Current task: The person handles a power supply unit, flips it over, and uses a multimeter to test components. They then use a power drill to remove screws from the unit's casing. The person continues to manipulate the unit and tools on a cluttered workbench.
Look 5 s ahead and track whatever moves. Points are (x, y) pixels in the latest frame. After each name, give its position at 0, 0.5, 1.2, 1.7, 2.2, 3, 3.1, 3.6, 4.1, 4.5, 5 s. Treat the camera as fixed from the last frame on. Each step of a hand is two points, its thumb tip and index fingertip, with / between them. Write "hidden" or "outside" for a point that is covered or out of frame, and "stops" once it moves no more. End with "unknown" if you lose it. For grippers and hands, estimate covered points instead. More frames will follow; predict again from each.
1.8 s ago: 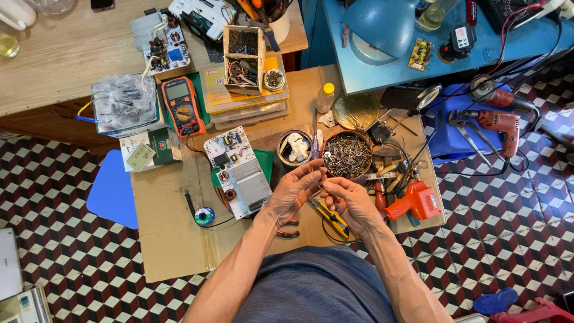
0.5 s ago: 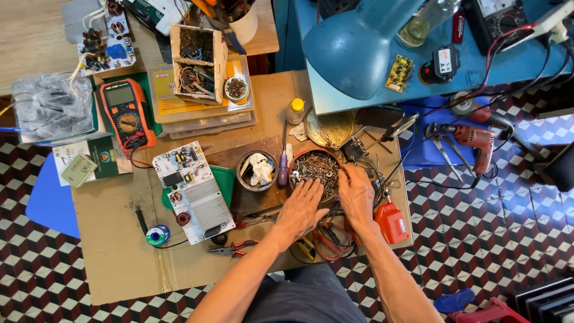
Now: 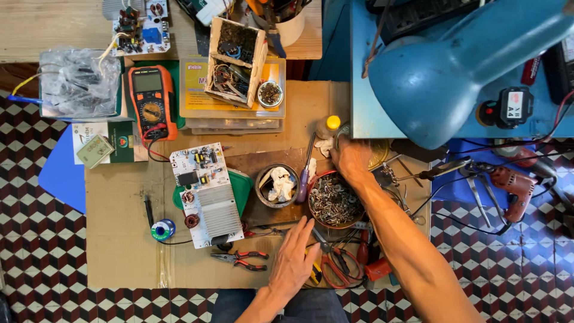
round red patterned tin lid: (371, 151) (345, 156) (345, 198) (346, 196) (354, 197) (356, 187) stops
helping-hands stand with magnifying glass: (399, 176) (399, 176) (399, 176) (399, 176) (428, 183) (445, 189) (460, 199) (437, 229) (383, 206) (502, 194) outside
left hand: (316, 245)/(309, 218) (299, 254)/(290, 231) (324, 205)/(315, 192) (321, 199)/(316, 194) (336, 194)/(327, 184) (334, 176)/(330, 171) (336, 177)/(332, 171) (371, 202)/(383, 199) (357, 200)/(364, 195) (462, 205)/(449, 182) (360, 218)/(360, 208)
right hand: (332, 149)/(340, 143) (346, 179)/(355, 173) (372, 202)/(374, 200) (375, 198)/(374, 201) (434, 190)/(447, 182) (466, 189)/(452, 186) (489, 211)/(471, 204) (416, 263)/(420, 251) (413, 250)/(432, 229) (542, 198)/(533, 194) outside

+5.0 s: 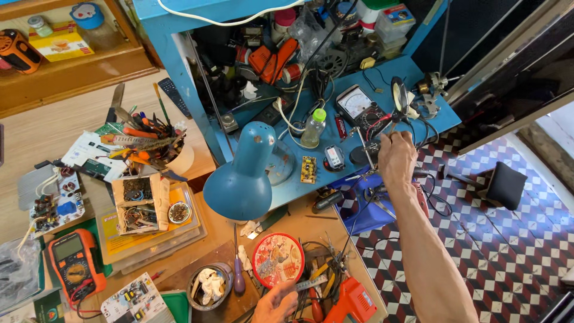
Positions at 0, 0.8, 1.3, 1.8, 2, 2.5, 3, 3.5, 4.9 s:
helping-hands stand with magnifying glass: (374, 142) (383, 142) (358, 139) hidden hidden hidden hidden hidden hidden
large white circuit board with finned heatsink: (136, 305) (136, 305) (136, 305) (136, 305) outside outside outside outside outside
two-compartment wooden box of small parts: (141, 205) (141, 205) (141, 205) (141, 205) (141, 205) (141, 205) (141, 205) (141, 205) (173, 219)
short steel ruler: (309, 284) (311, 302) (299, 298) (288, 299) stops
left hand: (294, 295)/(295, 284) (290, 298)/(290, 293) (289, 317)/(290, 308) outside outside outside (106, 322)/(120, 317) outside outside
right hand: (384, 136)/(389, 138) (390, 129)/(394, 131) (365, 126)/(370, 129) (310, 225)/(317, 210) (190, 311)/(193, 272) outside/(183, 321) outside outside (183, 242)/(189, 243)

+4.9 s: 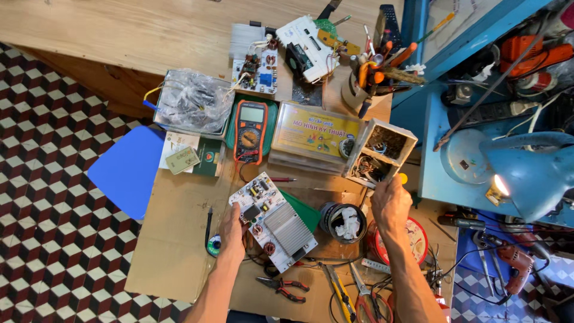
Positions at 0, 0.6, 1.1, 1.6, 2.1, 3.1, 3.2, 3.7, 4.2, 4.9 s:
large white circuit board with finned heatsink: (273, 222) (268, 234) (282, 227) (280, 226) (281, 226) (363, 229) (365, 227) (382, 220) (361, 224) (364, 224)
plastic container with green lid: (300, 214) (300, 214) (300, 214) (300, 214) (300, 214) (387, 213) (390, 212) (392, 265) (376, 265) (371, 263)
two-compartment wooden box of small parts: (379, 154) (187, 237) (179, 238) stops
left hand: (234, 207)/(242, 205) (173, 248)/(172, 237) (174, 248)/(159, 235) (221, 221)/(202, 206) (254, 208)/(259, 205) (330, 226)/(325, 233) (323, 224)/(323, 219) (336, 232)/(334, 223) (353, 254)/(342, 234) (319, 232)/(318, 217)
right hand: (383, 180)/(384, 185) (205, 254)/(212, 246) (292, 269)/(292, 265) (318, 261)/(317, 255) (326, 250)/(319, 240) (422, 236)/(405, 232) (429, 236)/(409, 233) (446, 232)/(434, 223) (405, 249)/(392, 230) (416, 252)/(410, 242)

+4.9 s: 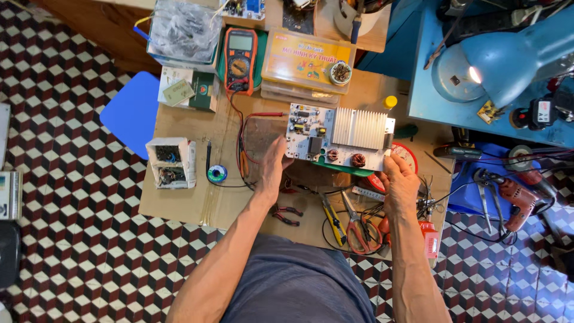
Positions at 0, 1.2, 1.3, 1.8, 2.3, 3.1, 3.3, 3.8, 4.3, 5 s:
left hand: (286, 142)/(291, 133) (301, 145)/(299, 132) (301, 145)/(300, 132) (302, 142)/(298, 132) stops

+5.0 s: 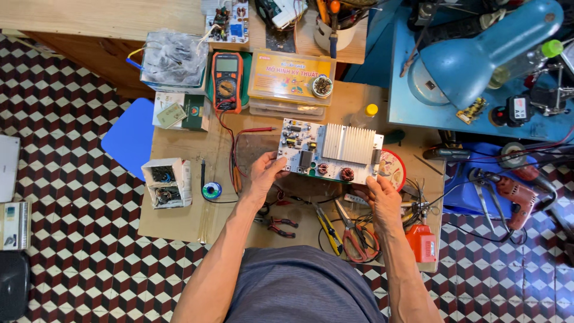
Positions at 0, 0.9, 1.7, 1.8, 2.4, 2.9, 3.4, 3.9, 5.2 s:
large white circuit board with finned heatsink: (329, 152) (327, 153) (332, 155) (333, 156) (333, 159) (338, 165) (341, 162) (342, 163) (325, 151)
small electronic module with white wires: (220, 22) (220, 22) (220, 22) (220, 22) (220, 22) (203, 26) outside (150, 73) (271, 173)
left hand: (283, 159)/(283, 154) (281, 161)/(282, 156) (289, 165)/(289, 160) (289, 164)/(290, 159) (243, 113)/(239, 127) (224, 39)/(206, 40) outside/(166, 2) (177, 89)/(184, 85) (276, 178)/(282, 165)
right hand: (370, 179)/(365, 172) (368, 177)/(364, 170) (331, 181)/(344, 155) (332, 181)/(343, 154) (333, 175)/(351, 150) (336, 172)/(353, 148) (340, 179)/(354, 154) (335, 179)/(348, 154) (295, 192)/(290, 188)

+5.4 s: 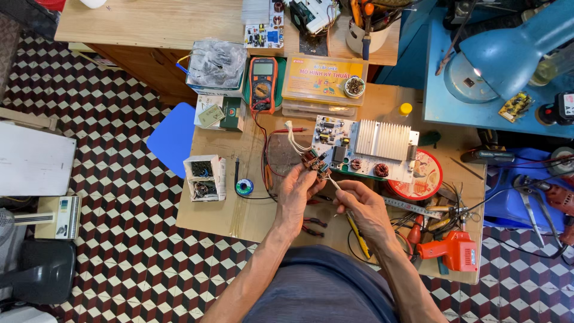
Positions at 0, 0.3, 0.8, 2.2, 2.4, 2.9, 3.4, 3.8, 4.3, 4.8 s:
large white circuit board with finned heatsink: (364, 148) (364, 148) (364, 148) (362, 156) (368, 159) (370, 161) (370, 163) (335, 159) (224, 132) (178, 76)
small electronic module with white wires: (313, 162) (311, 163) (294, 158) (217, 81) (217, 81) (217, 81) (217, 81) (217, 81) (217, 81) hidden
left hand: (313, 172)/(316, 164) (312, 173)/(314, 164) (285, 166)/(291, 156) (325, 151)/(322, 154) (326, 148)/(320, 148) (322, 147)/(323, 152) (322, 149)/(324, 154) (289, 150)/(296, 149) (200, 153)/(212, 149) (174, 106)/(183, 105)
right hand: (341, 193)/(336, 186) (344, 191)/(339, 191) (316, 204)/(314, 192) (416, 164)/(408, 170) (418, 166)/(408, 167) (421, 168)/(413, 166) (420, 170)/(413, 168) (405, 155)/(398, 152) (284, 81)/(281, 90) (277, 58)/(278, 63)

